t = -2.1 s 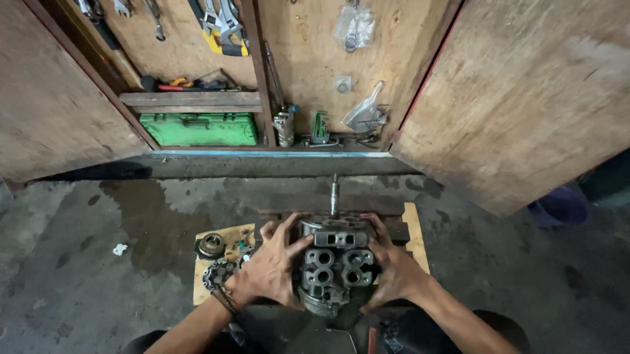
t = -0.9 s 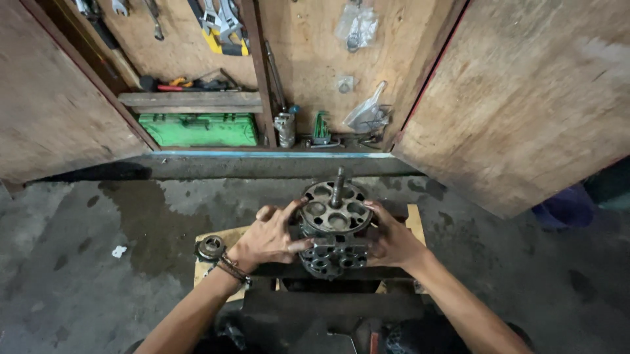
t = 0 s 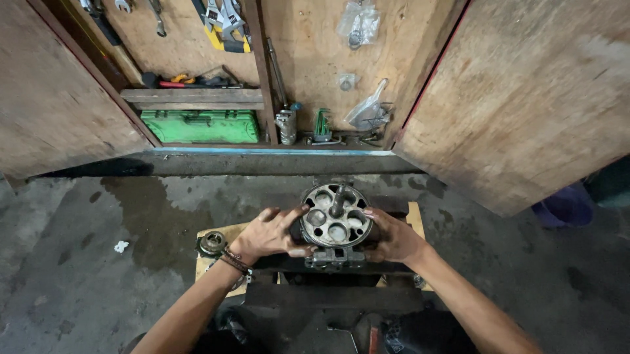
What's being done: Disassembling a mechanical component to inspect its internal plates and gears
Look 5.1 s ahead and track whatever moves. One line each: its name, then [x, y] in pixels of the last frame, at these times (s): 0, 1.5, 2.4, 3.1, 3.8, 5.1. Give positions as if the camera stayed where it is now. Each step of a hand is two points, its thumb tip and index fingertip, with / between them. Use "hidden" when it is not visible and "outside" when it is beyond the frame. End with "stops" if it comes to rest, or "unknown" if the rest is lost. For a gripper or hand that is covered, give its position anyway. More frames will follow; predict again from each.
left hand: [307, 243]/[314, 249] [311, 232]/[301, 185] [363, 259]/[300, 198] [312, 219]/[301, 187] [315, 245]/[293, 213] [306, 212]/[311, 212]
right hand: [365, 258]/[362, 213] [390, 222]/[394, 191] [353, 224]/[355, 197] [363, 214]/[359, 192] [323, 257]/[339, 211] [320, 260]/[355, 210]

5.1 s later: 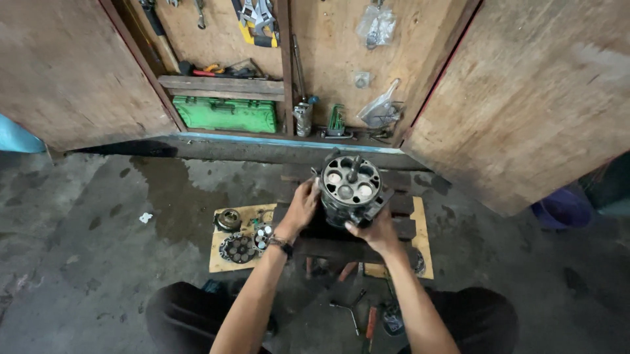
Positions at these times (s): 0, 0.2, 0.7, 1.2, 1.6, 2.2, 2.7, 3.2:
left hand: [322, 186]/[326, 188] [320, 186]/[328, 194] [313, 193]/[309, 177] [317, 193]/[311, 175] [310, 195]/[309, 178] [311, 211]/[309, 193] [312, 212]/[311, 193] [311, 211]/[306, 193]
right hand: [333, 228]/[366, 189] [345, 226]/[366, 188] [352, 221]/[358, 180] [358, 222]/[357, 182] [361, 220]/[382, 166] [347, 219]/[352, 198] [342, 221]/[346, 204] [362, 223]/[363, 219]

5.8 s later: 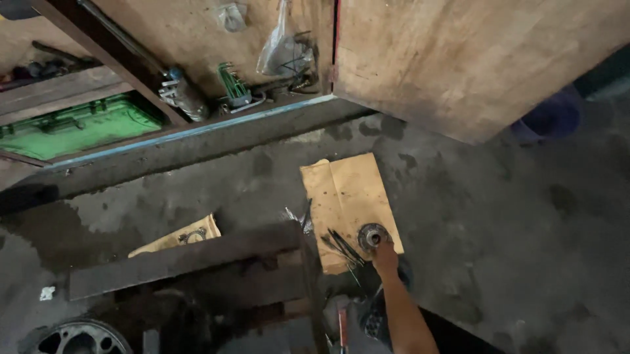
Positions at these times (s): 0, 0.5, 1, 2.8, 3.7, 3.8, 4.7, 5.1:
round metal end cover with hub: [372, 237] [372, 236] [351, 180] [232, 296] [232, 296] [232, 296] [232, 296] hidden
right hand: [372, 247]/[384, 237] [375, 234]/[380, 229] [369, 189]/[372, 158] [369, 260]/[382, 251] [365, 265]/[386, 248] [362, 264]/[385, 246] [375, 255]/[384, 247] [378, 259]/[378, 251]

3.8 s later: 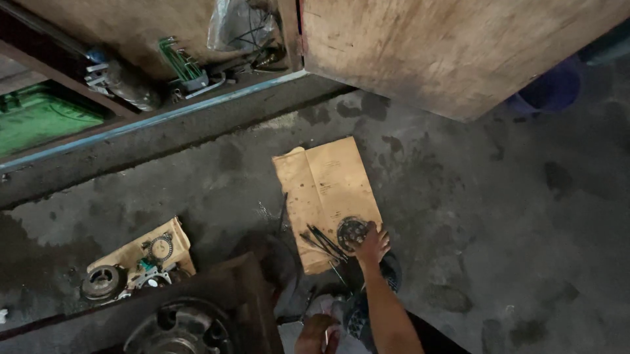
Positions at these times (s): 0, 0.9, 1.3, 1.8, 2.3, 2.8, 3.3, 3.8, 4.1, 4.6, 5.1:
stack of round valve plates and gaskets: [352, 233] [354, 234] [355, 233] [356, 233] [357, 237] [358, 238] [366, 239] [369, 236] stops
left hand: [335, 333]/[337, 325] [332, 328]/[334, 317] [348, 295]/[347, 287] [348, 301]/[348, 293] [354, 302]/[352, 294] [355, 262]/[346, 251] [349, 251]/[325, 243] [350, 248]/[324, 232] [332, 254]/[325, 233] [349, 249]/[318, 234] [347, 250]/[337, 238]
right hand: [348, 243]/[372, 223] [361, 233]/[370, 224] [364, 236]/[364, 229] [369, 238]/[366, 229] [373, 232]/[370, 231] [365, 241]/[367, 237] [359, 238]/[367, 229] [371, 241]/[376, 231] [363, 243]/[372, 234] [365, 240]/[372, 235] [368, 243]/[375, 234]

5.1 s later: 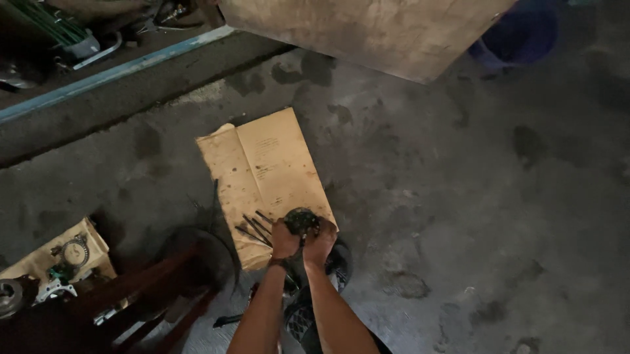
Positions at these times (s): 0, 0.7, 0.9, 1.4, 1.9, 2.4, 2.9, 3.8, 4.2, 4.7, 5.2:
stack of round valve plates and gaskets: [301, 223] [301, 221] [301, 224] [306, 239] [285, 247] [278, 248] [284, 277] [283, 312] outside outside outside
left hand: [297, 233]/[287, 220] [304, 228]/[300, 225] [309, 227]/[299, 225] [304, 247]/[303, 233] [287, 259]/[286, 251] [263, 258]/[271, 250] [285, 280]/[266, 264] [277, 323]/[278, 292] outside/[248, 342] outside outside
right hand: [311, 226]/[319, 216] [311, 226]/[320, 217] [317, 221]/[323, 217] [331, 220]/[330, 238] [356, 230]/[360, 228] [382, 220]/[373, 220] [412, 219]/[406, 216] [354, 271]/[363, 291] outside outside outside

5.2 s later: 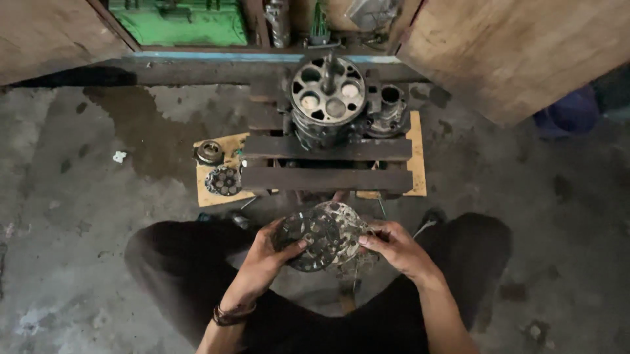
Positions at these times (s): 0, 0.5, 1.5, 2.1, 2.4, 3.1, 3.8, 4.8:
stack of round valve plates and gaskets: [318, 238] [301, 227] [280, 181] [283, 183] [284, 182] [284, 180] [285, 177] [291, 186]
left hand: [303, 246]/[305, 224] [282, 236]/[287, 213] [263, 193]/[263, 179] [264, 195]/[262, 174] [264, 191]/[262, 176] [269, 191]/[264, 169] [269, 189]/[261, 164] [271, 198]/[269, 179]
right hand: [362, 242]/[355, 243] [371, 220]/[352, 220] [346, 122]/[340, 106] [327, 125]/[326, 111] [321, 127]/[322, 116] [331, 122]/[329, 109] [337, 128]/[322, 112] [387, 156]/[389, 137]

